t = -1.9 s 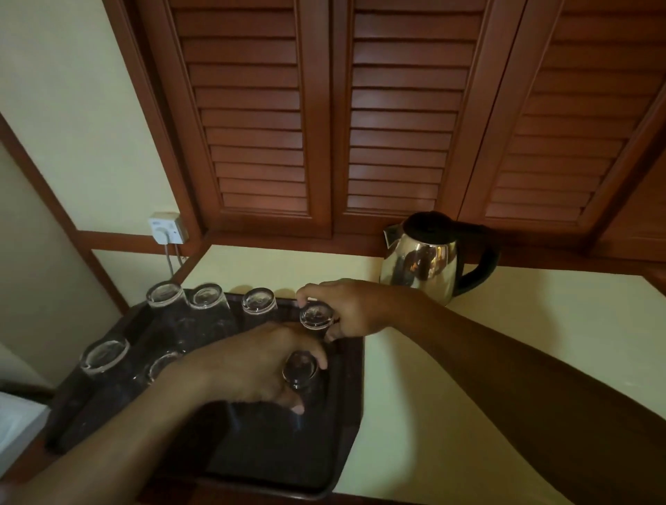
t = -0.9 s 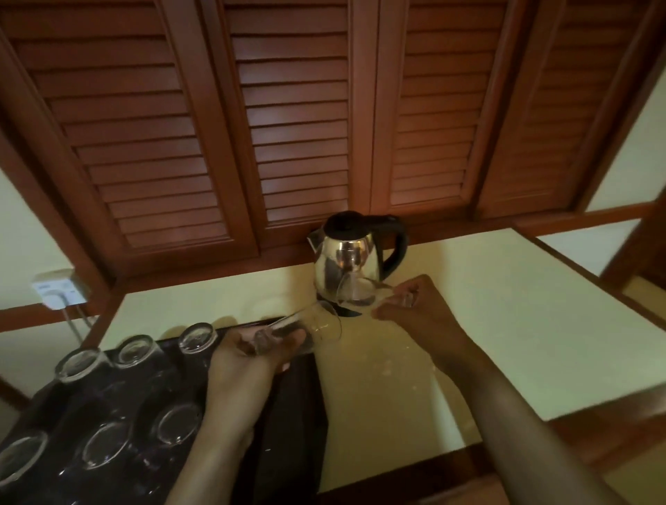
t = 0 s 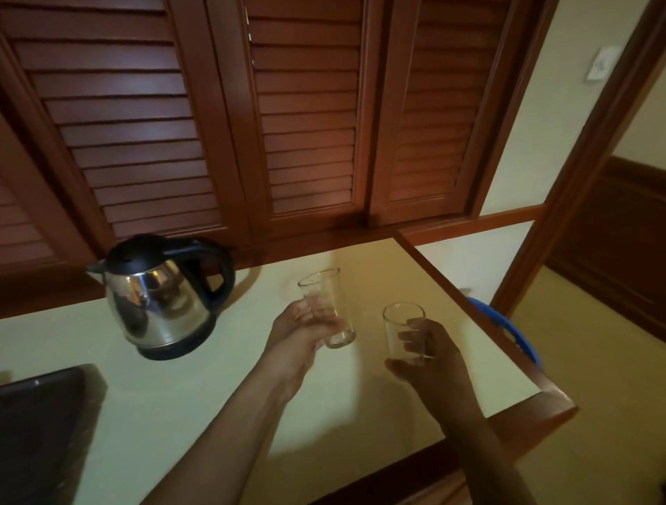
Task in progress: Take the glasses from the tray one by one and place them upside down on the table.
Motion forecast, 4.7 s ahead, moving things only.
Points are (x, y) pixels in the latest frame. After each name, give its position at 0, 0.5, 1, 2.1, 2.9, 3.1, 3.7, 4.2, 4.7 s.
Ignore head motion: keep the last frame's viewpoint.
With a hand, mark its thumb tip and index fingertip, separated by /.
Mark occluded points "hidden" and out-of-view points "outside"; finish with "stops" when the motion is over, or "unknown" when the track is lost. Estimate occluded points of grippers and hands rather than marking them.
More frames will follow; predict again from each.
clear drinking glass: (406, 334) (415, 345) (401, 339) (406, 337) stops
clear drinking glass: (328, 308) (375, 294) stops
left hand: (342, 333)/(331, 306) (385, 320)/(370, 287) (386, 319)/(368, 288) (148, 332)/(170, 318) outside outside outside outside outside
right hand: (386, 364)/(406, 328) (402, 367)/(419, 330) (387, 364)/(408, 327) (167, 425)/(169, 413) outside outside outside outside outside

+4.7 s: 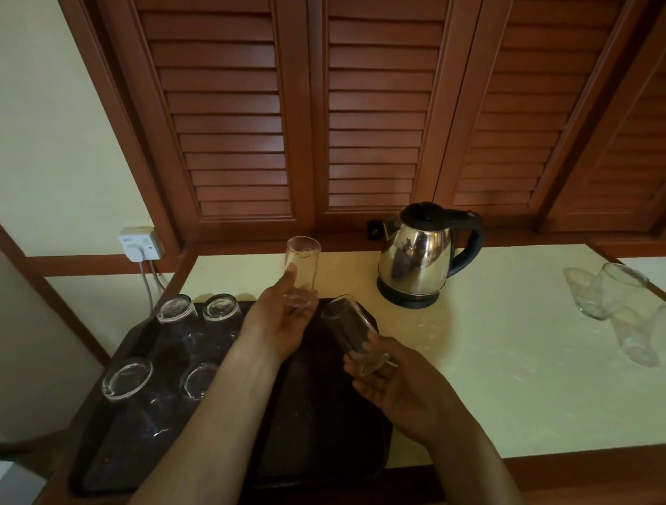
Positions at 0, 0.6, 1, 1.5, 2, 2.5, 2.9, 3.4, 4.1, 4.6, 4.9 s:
clear drinking glass: (301, 271) (431, 277) (539, 304) (568, 295) (562, 292) (558, 292) stops
clear drinking glass: (356, 334) (481, 328) (589, 348) (611, 348) (595, 340) stops
clear drinking glass: (201, 386) (201, 386) (201, 386) (201, 386) (201, 386) (201, 386) (201, 386) (201, 386) (201, 386) (240, 385) (241, 384)
left hand: (299, 270)/(306, 280) (431, 292)/(422, 268) (548, 328)/(515, 293) (569, 321)/(549, 285) (568, 316)/(548, 286) (566, 318)/(546, 291) (525, 323)/(526, 285) (400, 297)/(413, 278) (207, 330)/(239, 296) (211, 340)/(243, 305) (214, 340)/(243, 307)
right hand: (367, 342)/(360, 346) (472, 349)/(476, 322) (577, 371)/(598, 342) (605, 372)/(627, 333) (593, 362)/(605, 325) (587, 360)/(604, 324) (601, 379)/(634, 366) (458, 359)/(464, 339) (188, 420)/(180, 355) (234, 412)/(221, 368) (232, 416)/(222, 371)

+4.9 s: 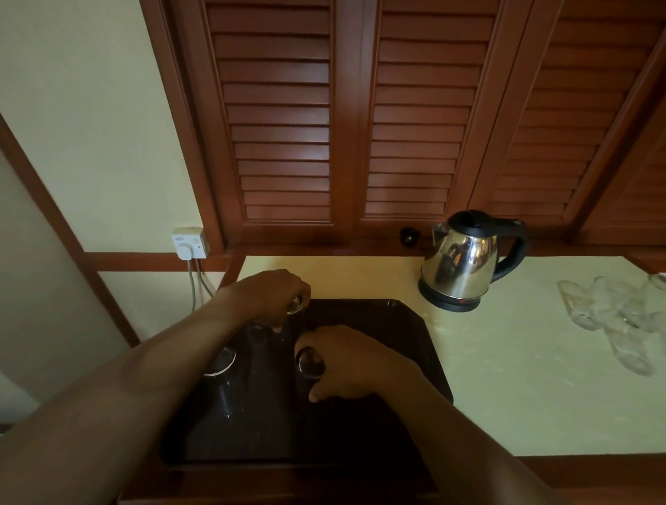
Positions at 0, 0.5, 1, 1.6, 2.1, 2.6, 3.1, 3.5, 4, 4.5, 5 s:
clear drinking glass: (292, 310) (309, 306) (316, 278) (395, 280) (541, 312) (559, 307) (556, 299) (550, 300) stops
clear drinking glass: (310, 371) (341, 360) (374, 340) (471, 333) (594, 360) (608, 364) (589, 351) stops
left hand: (279, 331)/(303, 302) (303, 315)/(296, 280) (312, 277)/(312, 286) (409, 296)/(394, 285) (550, 340)/(526, 313) (559, 334)/(540, 303) (569, 326)/(533, 303) (552, 331)/(534, 307) (516, 321)/(518, 305) (374, 303)/(381, 283) (234, 322)/(263, 302)
right hand: (308, 397)/(295, 357) (340, 359)/(355, 343) (381, 348)/(369, 347) (461, 347)/(466, 324) (580, 385)/(599, 356) (610, 388)/(617, 354) (598, 373)/(602, 334) (593, 371)/(601, 333) (580, 362)/(598, 357) (411, 349)/(412, 330) (233, 396)/(201, 351)

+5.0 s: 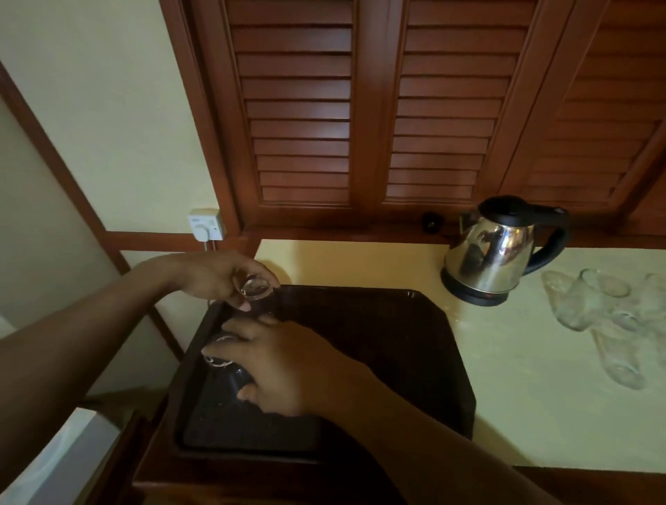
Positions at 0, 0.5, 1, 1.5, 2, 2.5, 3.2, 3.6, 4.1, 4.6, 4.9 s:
clear drinking glass: (258, 296) (258, 295) (266, 304) (309, 288) (422, 281) (522, 293) (533, 301) (533, 301) (532, 299) (542, 302) (542, 302)
clear drinking glass: (228, 363) (234, 368) (302, 355) (400, 328) (513, 329) (581, 353) (578, 358) (577, 356) (576, 354) (591, 355) (591, 355)
left hand: (246, 311)/(276, 291) (246, 314)/(277, 289) (257, 312)/(263, 282) (297, 296)/(305, 299) (437, 302)/(435, 285) (551, 325)/(522, 285) (551, 326)/(530, 293) (553, 325)/(531, 294) (546, 323)/(526, 299) (510, 313)/(512, 296) (497, 259)/(475, 244)
right hand: (243, 390)/(210, 342) (246, 374)/(204, 351) (303, 371)/(303, 332) (413, 339)/(411, 338) (511, 349)/(505, 319) (570, 380)/(587, 345) (576, 386)/(583, 349) (572, 384)/(581, 341) (568, 383)/(577, 346) (660, 330)/(641, 293) (653, 225)/(639, 213)

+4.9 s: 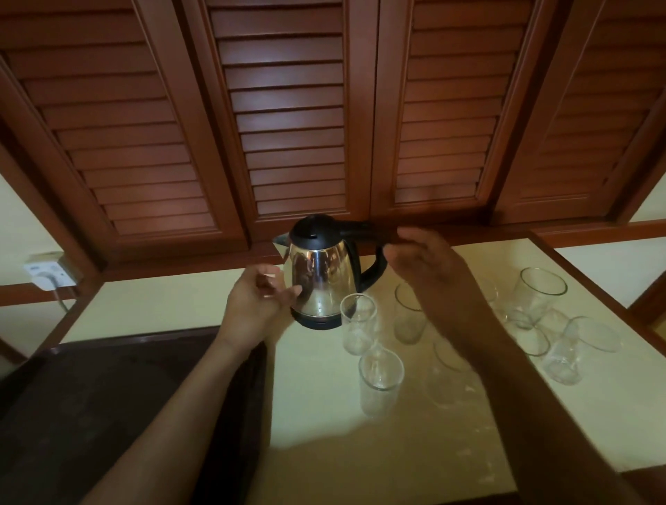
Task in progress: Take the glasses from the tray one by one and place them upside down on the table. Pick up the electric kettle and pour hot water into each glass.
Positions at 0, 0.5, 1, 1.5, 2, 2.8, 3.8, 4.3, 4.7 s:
steel electric kettle with black handle: (319, 270) (319, 269) (319, 267) (318, 240) (346, 248) outside (543, 491) (530, 480) (537, 490)
left hand: (300, 288)/(282, 273) (330, 304)/(302, 257) (329, 303)/(301, 257) (325, 268)/(304, 220) (353, 296)/(317, 200) outside/(442, 482) outside/(466, 424) (409, 415)/(353, 361) (412, 420)/(371, 372)
right hand: (384, 249)/(393, 232) (361, 268)/(364, 255) (366, 257)/(363, 255) (360, 217)/(377, 226) (436, 214)/(461, 227) outside outside outside outside

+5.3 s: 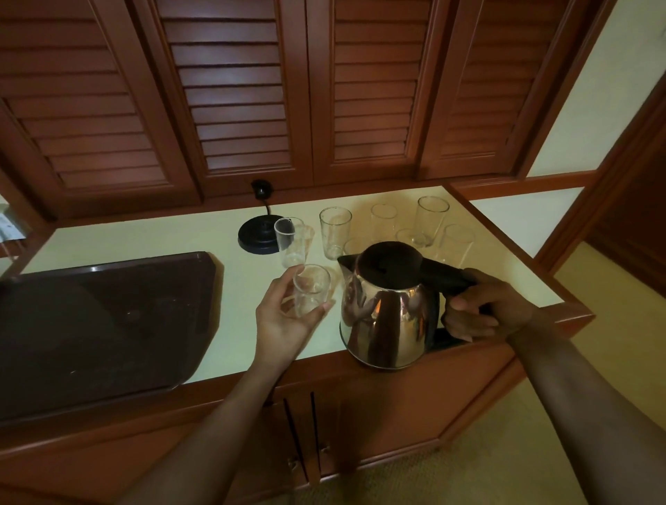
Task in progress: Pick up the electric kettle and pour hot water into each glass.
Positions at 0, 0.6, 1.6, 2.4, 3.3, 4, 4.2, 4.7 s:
right hand: (442, 307)/(464, 314) (430, 270)/(462, 278) (428, 263)/(456, 268) (419, 257)/(450, 264) (408, 249)/(446, 262) (406, 250)/(443, 263) stops

